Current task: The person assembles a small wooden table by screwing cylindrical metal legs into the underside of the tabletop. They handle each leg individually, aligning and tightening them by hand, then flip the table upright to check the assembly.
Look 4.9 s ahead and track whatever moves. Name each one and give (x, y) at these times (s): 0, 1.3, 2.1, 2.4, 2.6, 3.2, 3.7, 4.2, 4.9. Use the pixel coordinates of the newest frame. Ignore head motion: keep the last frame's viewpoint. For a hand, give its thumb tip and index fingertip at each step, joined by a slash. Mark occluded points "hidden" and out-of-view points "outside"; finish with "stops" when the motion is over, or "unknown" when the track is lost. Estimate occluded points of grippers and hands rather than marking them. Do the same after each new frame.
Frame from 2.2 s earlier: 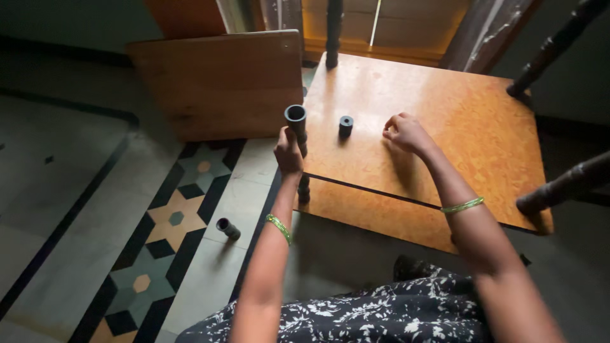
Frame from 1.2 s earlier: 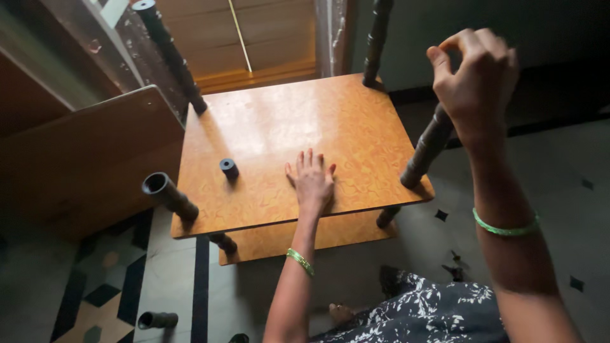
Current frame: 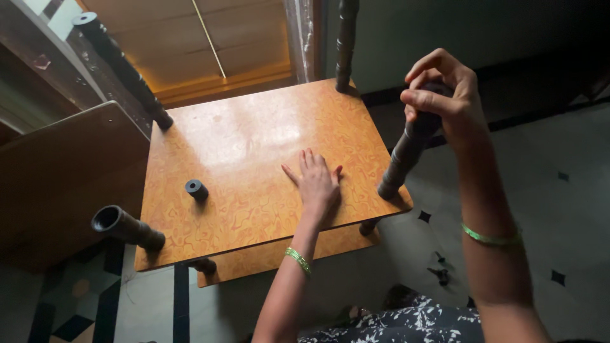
dark ridged tubular leg segment: (426, 112) (421, 113) (417, 103) (420, 106) (420, 104) (424, 104) (422, 101) (425, 104) (427, 136)
left hand: (337, 167)/(318, 159) (413, 173)/(397, 161) (410, 175)/(398, 162) (409, 178)/(398, 162) (410, 178)/(398, 163) (411, 179)/(399, 164) (412, 177)/(401, 161) (412, 178)/(401, 162) (398, 187)/(389, 162)
right hand: (406, 91)/(412, 77) (399, 115)/(418, 103) (408, 110)/(434, 80) (413, 110)/(435, 75) (403, 109)/(431, 79) (411, 113)/(432, 68) (405, 114)/(437, 67) (401, 108)/(423, 73) (420, 129)/(437, 112)

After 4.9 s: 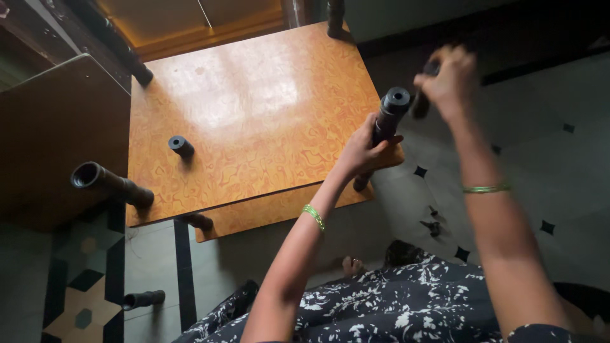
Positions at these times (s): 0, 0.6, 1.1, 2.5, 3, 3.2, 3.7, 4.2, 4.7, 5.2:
dark ridged tubular leg segment: (425, 90) (394, 179) (391, 186) stops
dark ridged tubular leg segment: (387, 124) (380, 112) (371, 109) (381, 130) (383, 127) (382, 126) (382, 127) (385, 125) (382, 124) (379, 123)
left hand: (392, 140)/(383, 113) (373, 144)/(369, 123) (378, 144)/(372, 119) (375, 145)/(371, 128) stops
right hand: (417, 80)/(436, 60) (390, 174)/(393, 165) (385, 181)/(387, 166) (384, 114)/(393, 91) (398, 111)/(385, 103) (398, 116)/(377, 98) (389, 114)/(380, 101) (389, 113)/(383, 95) (380, 111)/(384, 88) (384, 111)/(387, 86)

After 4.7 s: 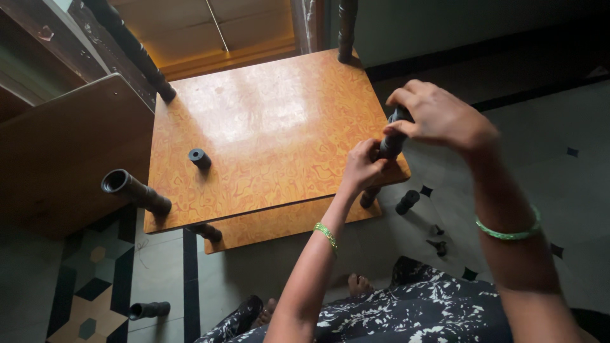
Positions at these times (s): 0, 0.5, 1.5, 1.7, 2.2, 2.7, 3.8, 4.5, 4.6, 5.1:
dark ridged tubular leg segment: (393, 141) (391, 140) (384, 148) (377, 147) (377, 147) (376, 154) (380, 141) (380, 146) stops
short black cylindrical connector: (400, 114) (400, 113) (368, 115) (350, 122) (314, 147) (297, 152) (298, 147) stops
left hand: (384, 160)/(381, 144) (385, 160)/(381, 144) (383, 159)/(379, 141) (379, 160)/(364, 134) (327, 155)/(314, 140) (307, 156)/(289, 143) (313, 158)/(286, 138) (321, 161)/(286, 132) (321, 163)/(289, 130) (327, 165)/(301, 130)
right hand: (391, 128)/(395, 106) (395, 128)/(398, 105) (372, 123)/(366, 96) (352, 128)/(351, 110) (315, 149)/(319, 129) (364, 121)/(373, 98) (388, 142)/(390, 123) (382, 137)/(394, 122) (388, 139)/(383, 124) (386, 140)/(380, 123)

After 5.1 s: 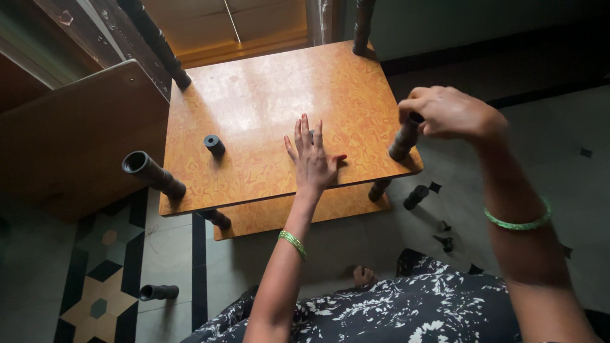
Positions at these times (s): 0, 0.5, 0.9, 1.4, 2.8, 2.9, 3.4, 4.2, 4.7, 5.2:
dark ridged tubular leg segment: (406, 138) (406, 137) (408, 138) (409, 137) (410, 138) (410, 137) (408, 137) (369, 114) (437, 104) (446, 180)
left hand: (342, 156)/(318, 120) (341, 156)/(323, 122) (343, 155)/(322, 121) (345, 155)/(323, 121) (344, 154)/(323, 119) (346, 154)/(323, 120) (345, 154)/(322, 119) (366, 126)/(356, 112) (400, 133)/(391, 116) (388, 138)/(379, 121)
right hand: (408, 133)/(401, 115) (403, 140)/(397, 117) (403, 141)/(397, 116) (401, 143)/(397, 113) (409, 138)/(403, 118) (402, 137)/(406, 105) (406, 135)/(407, 111) (388, 116)/(389, 99) (434, 102)/(451, 71) (450, 174)/(457, 166)

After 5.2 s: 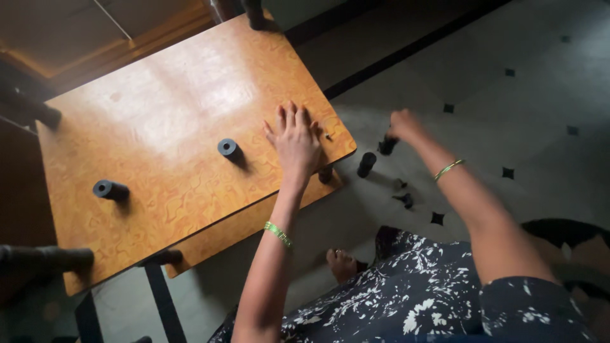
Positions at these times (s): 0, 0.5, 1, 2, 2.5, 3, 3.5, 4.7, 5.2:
dark ridged tubular leg segment: (389, 142) (388, 162) stops
short black cylindrical connector: (111, 191) (111, 191) (111, 191) (140, 167) (247, 128) (416, 102) (411, 160) (415, 182) hidden
short black cylindrical connector: (231, 151) (231, 151) (231, 151) (232, 146) (252, 122) (419, 92) (414, 155) (408, 166) hidden
left hand: (314, 123)/(300, 107) (314, 122)/(299, 103) (314, 128)/(303, 109) (160, 163)/(134, 158) (263, 130)/(237, 104) (321, 113)/(304, 98) (315, 108)/(306, 103) (318, 130)/(309, 101) (211, 131)/(212, 122)
right hand: (390, 136)/(395, 126) (384, 162)/(390, 149) (367, 118)/(371, 103) (236, 153)/(232, 138) (249, 131)/(243, 109) (412, 93)/(415, 83) (411, 153)/(410, 146) (424, 168)/(430, 152) (287, 117)/(280, 100)

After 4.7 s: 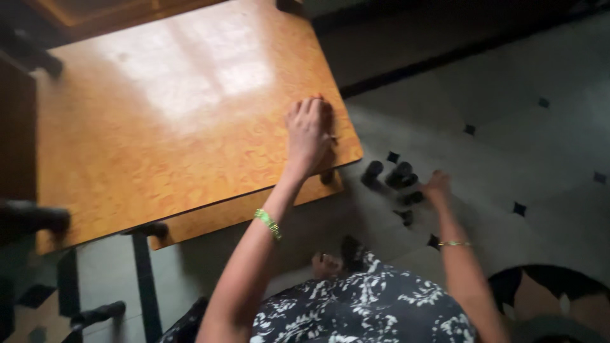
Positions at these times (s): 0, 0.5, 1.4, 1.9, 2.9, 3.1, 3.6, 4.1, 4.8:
dark ridged tubular leg segment: (30, 216) (30, 216) (70, 162) (63, 164) (66, 164) (80, 160) (76, 160) (80, 162) (84, 160)
left hand: (324, 130)/(321, 100) (219, 113)/(221, 103) (97, 157)/(80, 151) (92, 155)/(80, 154) (100, 163)/(68, 160) (115, 162)/(95, 153) (122, 152)/(90, 154) (127, 160)/(91, 161) (137, 160)/(87, 155)
right hand: (424, 186)/(432, 172) (296, 112)/(292, 94) (174, 155)/(176, 143) stops

